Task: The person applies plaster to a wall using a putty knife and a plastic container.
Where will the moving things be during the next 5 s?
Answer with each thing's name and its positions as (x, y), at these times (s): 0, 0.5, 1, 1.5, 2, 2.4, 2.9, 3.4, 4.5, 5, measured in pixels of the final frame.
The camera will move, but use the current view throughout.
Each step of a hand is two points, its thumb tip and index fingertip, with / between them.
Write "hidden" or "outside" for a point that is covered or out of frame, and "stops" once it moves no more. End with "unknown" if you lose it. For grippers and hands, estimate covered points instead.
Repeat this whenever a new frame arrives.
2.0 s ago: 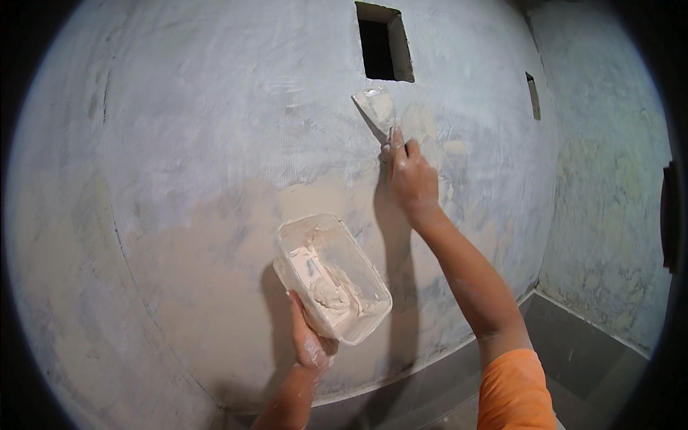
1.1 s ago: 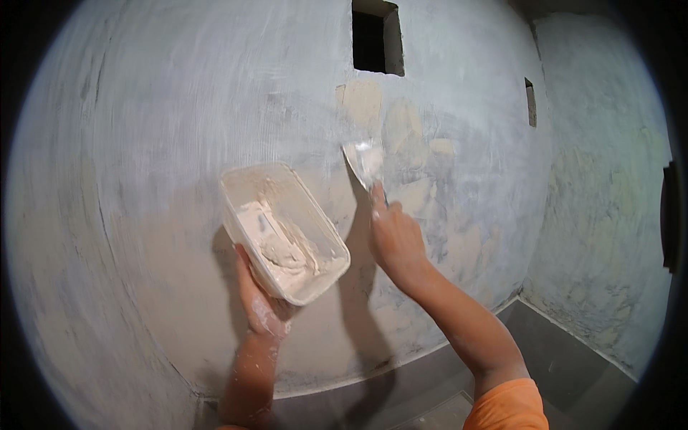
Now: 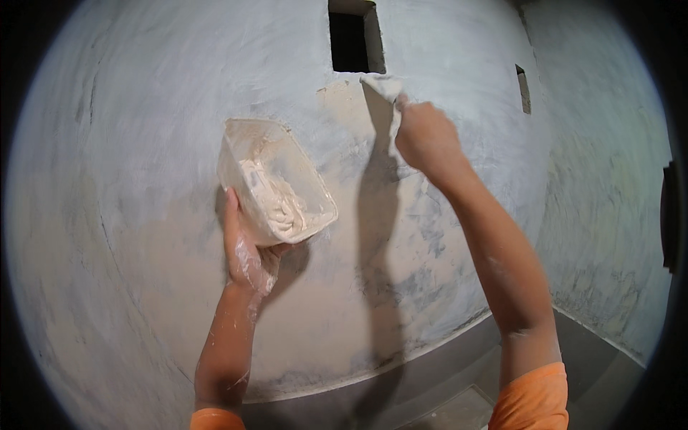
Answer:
plastic plaster container: (275, 183) (271, 183) (258, 178) (273, 187) (270, 184) (245, 190) (256, 186) (250, 186) (255, 191) (261, 188)
metal putty knife: (390, 95) (407, 134) (370, 209) (381, 141) (383, 100) (372, 202) (354, 107) (393, 137) (367, 162) (374, 98)
left hand: (226, 192)/(266, 181) (226, 192)/(264, 182) (213, 193)/(252, 178) (222, 194)/(258, 179) (224, 194)/(252, 181) (197, 204)/(228, 189) (202, 199)/(233, 183) (203, 196)/(240, 184) (210, 189)/(246, 187) (221, 184)/(247, 187)
right hand: (412, 131)/(408, 111) (433, 175)/(420, 153) (405, 238)/(391, 204) (404, 179)/(400, 154) (403, 138)/(397, 119) (384, 233)/(388, 201) (369, 145)/(363, 117) (410, 183)/(396, 147) (364, 202)/(371, 171) (381, 133)/(383, 112)

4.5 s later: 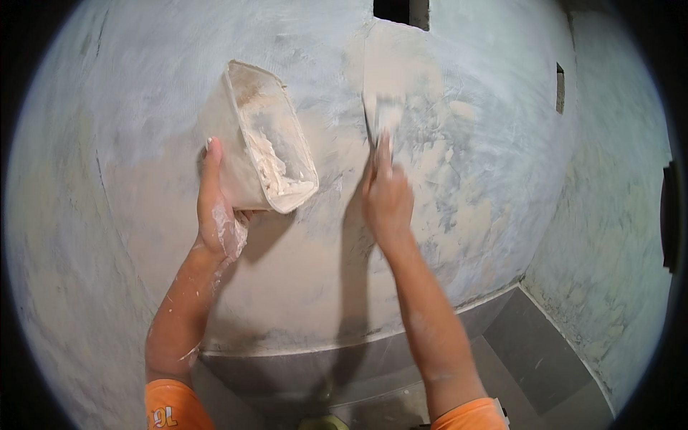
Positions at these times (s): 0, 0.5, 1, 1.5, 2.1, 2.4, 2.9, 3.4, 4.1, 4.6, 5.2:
plastic plaster container: (258, 142) (265, 139) (268, 144) (257, 150) (258, 155) (254, 148) (255, 148) (260, 150) (262, 151) (254, 258) (263, 305)
metal putty knife: (383, 125) (400, 61) (409, 197) (385, 259) (374, 162) (389, 123) (361, 201) (366, 136) (424, 167) (382, 237) (309, 330)
left hand: (210, 138)/(251, 136) (221, 133)/(253, 136) (215, 134)/(254, 139) (205, 137)/(237, 145) (203, 152)/(241, 147) (207, 147)/(245, 145) (205, 141)/(244, 141) (207, 141)/(246, 144) (207, 146)/(249, 147) (211, 263)/(243, 249) (229, 306)/(246, 297)
right hand: (373, 165)/(386, 135) (402, 98)/(407, 77) (402, 221)/(411, 201) (381, 269)/(392, 253) (366, 194)/(378, 171) (388, 151)/(399, 128) (359, 224)/(371, 201) (361, 171)/(372, 147) (418, 186)/(430, 173) (378, 270)/(378, 251) (315, 348)/(309, 337)

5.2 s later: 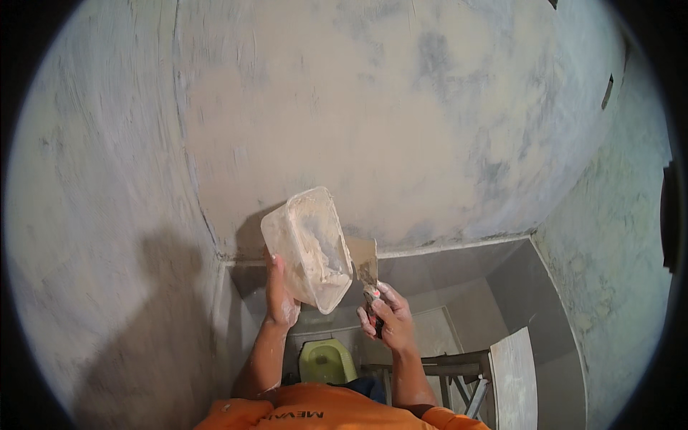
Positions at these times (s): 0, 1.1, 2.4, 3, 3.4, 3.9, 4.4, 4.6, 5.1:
plastic plaster container: (307, 249) (316, 251) (309, 254) (310, 256) (311, 258) (309, 258) (324, 268) (350, 273) (405, 152)
metal putty knife: (368, 278) (363, 277) (347, 268) (345, 268) (346, 265) (375, 286) (373, 287) (403, 275) (536, 133)
left hand: (271, 257)/(284, 239) (275, 257)/(300, 243) (273, 259)/(285, 244) (273, 260)/(287, 246) (278, 261)/(288, 246) (271, 265)/(295, 249) (284, 275)/(298, 258) (312, 272)/(325, 256) (352, 166)/(373, 151)
right hand: (376, 300)/(366, 286) (367, 304)/(363, 281) (353, 294)/(349, 274) (351, 292)/(346, 274) (352, 287)/(346, 272) (376, 316)/(378, 301) (372, 316)/(373, 303) (395, 304)/(398, 296) (528, 170)/(522, 153)

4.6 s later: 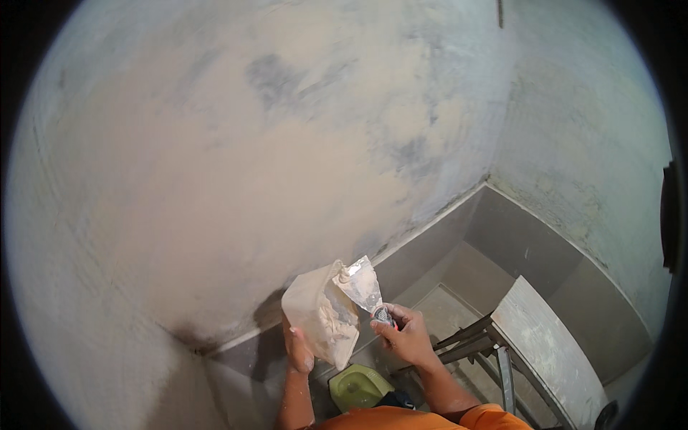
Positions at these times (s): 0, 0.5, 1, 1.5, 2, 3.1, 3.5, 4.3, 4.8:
plastic plaster container: (320, 313) (304, 181) (220, 92) (192, 84) (193, 74) (190, 85) (176, 76) (301, 211) (315, 205)
metal putty knife: (369, 295) (433, 91) outside outside (328, 43) outside (364, 47) (406, 203) (393, 214)
left hand: (283, 329)/(291, 307) (253, 225)/(275, 195) (141, 137)/(176, 109) (108, 124)/(171, 96) (104, 111)/(177, 88) (91, 128)/(183, 88) (72, 125)/(161, 83) (247, 262)/(257, 213) (275, 238)/(276, 206)
right hand: (374, 326)/(374, 316) (441, 136)/(428, 120) (332, 15)/outside (333, 16)/outside (339, 89)/(334, 51) (334, 26)/outside (382, 84)/(367, 53) (418, 231)/(402, 222) (407, 243)/(392, 228)

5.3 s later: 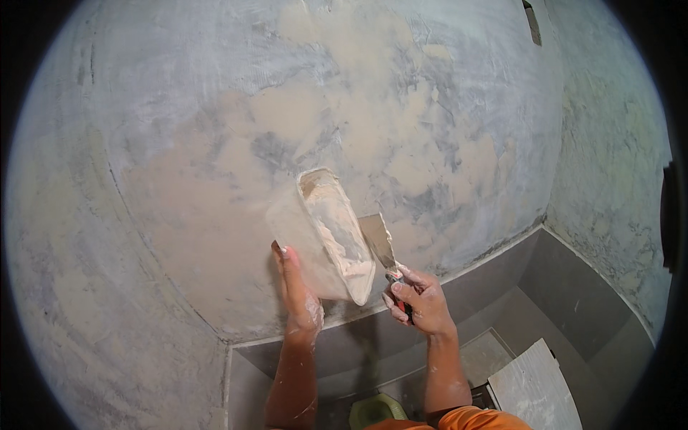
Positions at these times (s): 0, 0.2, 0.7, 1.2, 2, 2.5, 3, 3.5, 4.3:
plastic plaster container: (325, 239) (330, 240) (352, 252) (367, 264) (325, 267) (355, 289) (266, 192) (192, 204) (186, 206)
metal putty knife: (387, 259) (388, 260) (393, 259) (402, 271) (396, 293) (406, 285) (381, 88) (350, 114) (363, 144)
right hand: (394, 284)/(386, 277) (393, 285)/(385, 269) (397, 282)/(389, 271) (402, 280)/(394, 283) (412, 313)/(409, 302) (412, 308)/(410, 302) (404, 132)/(392, 116) (363, 144)/(375, 117) (370, 177)/(373, 142)

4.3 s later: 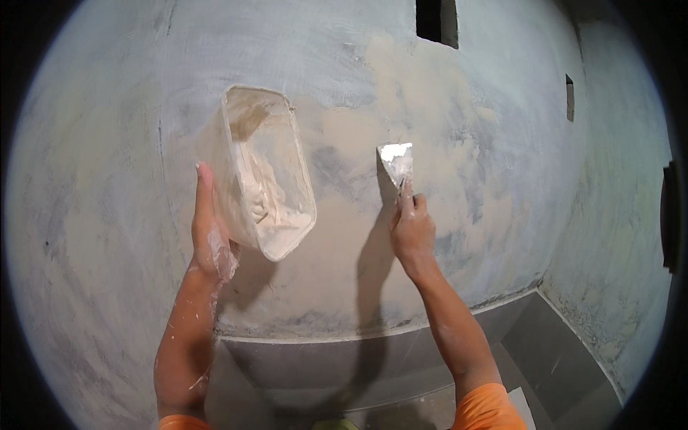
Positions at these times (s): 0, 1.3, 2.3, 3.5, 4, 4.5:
plastic plaster container: (261, 174) (258, 172) (266, 176) (278, 186) (281, 215) (288, 308)
metal putty knife: (400, 173) (402, 200) (394, 122) (426, 100) (406, 157) (375, 308)
left hand: (197, 165)/(238, 153) (192, 166)/(238, 156) (203, 165)/(247, 159) (211, 180)/(255, 170) (222, 215)/(266, 201) (242, 309)/(268, 293)
right hand: (400, 201)/(409, 174) (395, 219)/(406, 194) (390, 156)/(400, 133) (421, 125)/(427, 108) (398, 185)/(408, 169) (371, 330)/(379, 310)

